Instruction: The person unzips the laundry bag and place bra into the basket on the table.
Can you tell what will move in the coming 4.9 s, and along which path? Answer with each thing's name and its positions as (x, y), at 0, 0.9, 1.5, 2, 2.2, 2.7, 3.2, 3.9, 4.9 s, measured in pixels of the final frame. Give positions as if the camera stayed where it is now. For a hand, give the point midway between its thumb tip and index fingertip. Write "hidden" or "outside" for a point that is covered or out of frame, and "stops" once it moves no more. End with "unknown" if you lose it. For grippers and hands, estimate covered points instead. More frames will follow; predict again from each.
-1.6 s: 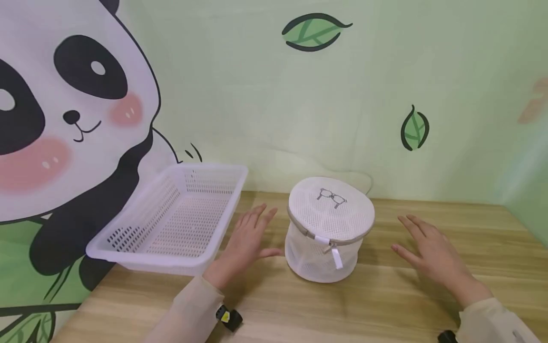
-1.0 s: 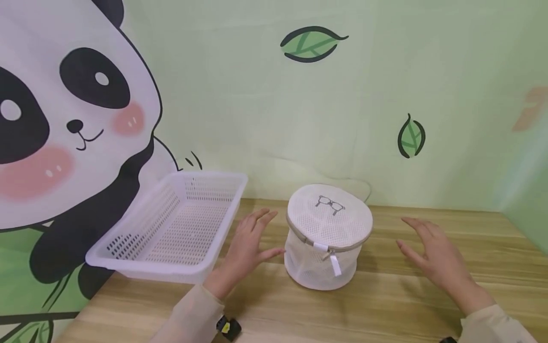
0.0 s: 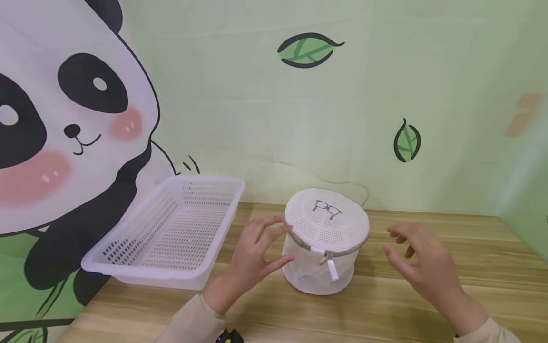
left hand: (287, 237) (307, 246) (312, 245) (316, 241) (318, 241) (321, 242) (322, 243) (320, 243) (319, 246)
right hand: (376, 233) (345, 253) (332, 256) (329, 257) (327, 255) (327, 252) (331, 256) (337, 255) (337, 257)

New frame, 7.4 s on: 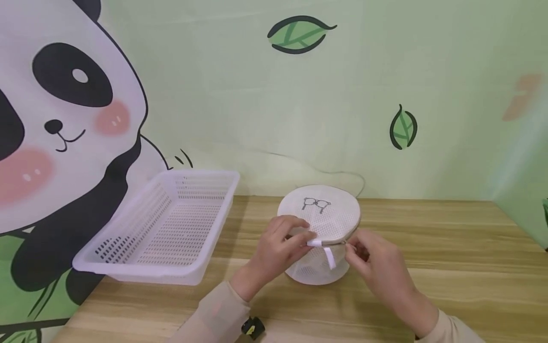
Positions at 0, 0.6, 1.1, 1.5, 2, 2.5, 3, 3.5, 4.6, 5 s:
left hand: (308, 235) (304, 232) (301, 230) (298, 228) (293, 224) (292, 222) (288, 219) (286, 218) (285, 216) (286, 223)
right hand: (343, 245) (347, 240) (348, 239) (349, 238) (349, 237) (351, 236) (352, 235) (351, 236) (345, 239) (344, 240)

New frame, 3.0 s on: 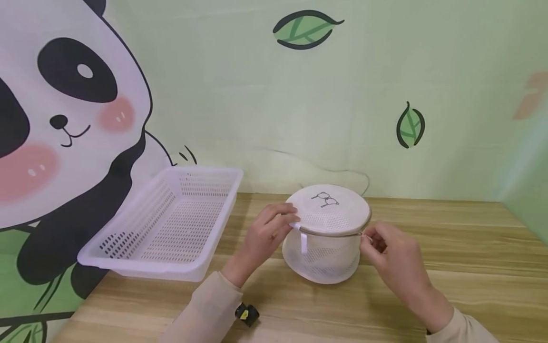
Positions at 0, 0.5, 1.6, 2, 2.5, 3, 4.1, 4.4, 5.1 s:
left hand: (292, 218) (289, 216) (289, 215) (290, 222) (299, 235) (316, 238) (325, 239) (323, 238) (318, 238)
right hand: (357, 236) (356, 236) (350, 239) (349, 240) (348, 240) (346, 242) (341, 246) (338, 249) (333, 251)

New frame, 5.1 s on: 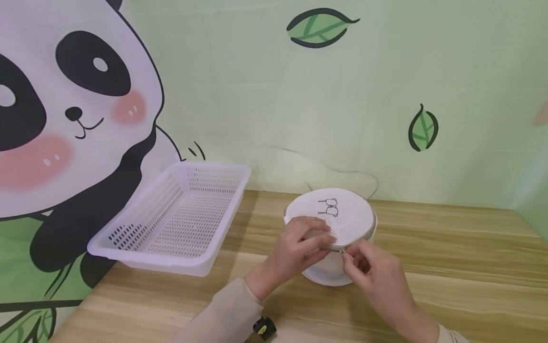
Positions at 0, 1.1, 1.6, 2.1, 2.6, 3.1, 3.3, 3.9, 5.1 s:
left hand: (325, 240) (320, 236) (318, 235) (315, 233) (312, 230) (309, 227) (307, 226) (305, 224) (299, 217)
right hand: (340, 253) (346, 248) (347, 247) (350, 245) (353, 244) stops

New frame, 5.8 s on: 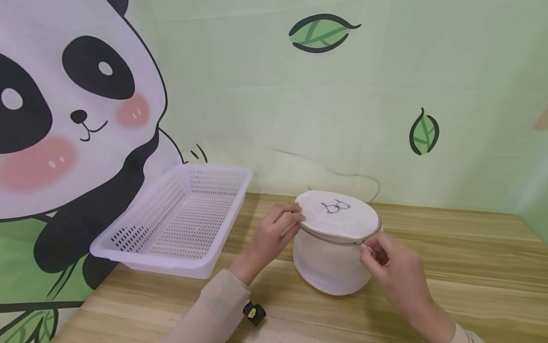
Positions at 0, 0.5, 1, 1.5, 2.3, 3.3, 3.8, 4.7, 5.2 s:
left hand: (297, 218) (295, 216) (298, 219) (309, 226) (330, 243) (334, 244) (331, 246) (328, 245) (326, 244)
right hand: (357, 245) (357, 244) (356, 245) (354, 246) (353, 248) (348, 251) (344, 254) (344, 254) (348, 251)

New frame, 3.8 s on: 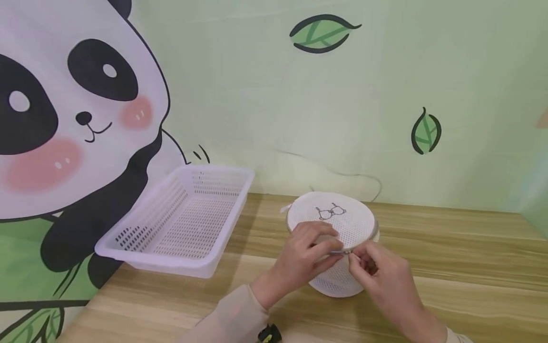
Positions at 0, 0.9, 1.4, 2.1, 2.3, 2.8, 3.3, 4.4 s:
left hand: (333, 245) (330, 245) (328, 244) (325, 242) (322, 239) (318, 235) (314, 231) unknown
right hand: (346, 253) (346, 253) (351, 250) (354, 248) (355, 247) (357, 247) (358, 246) (361, 244)

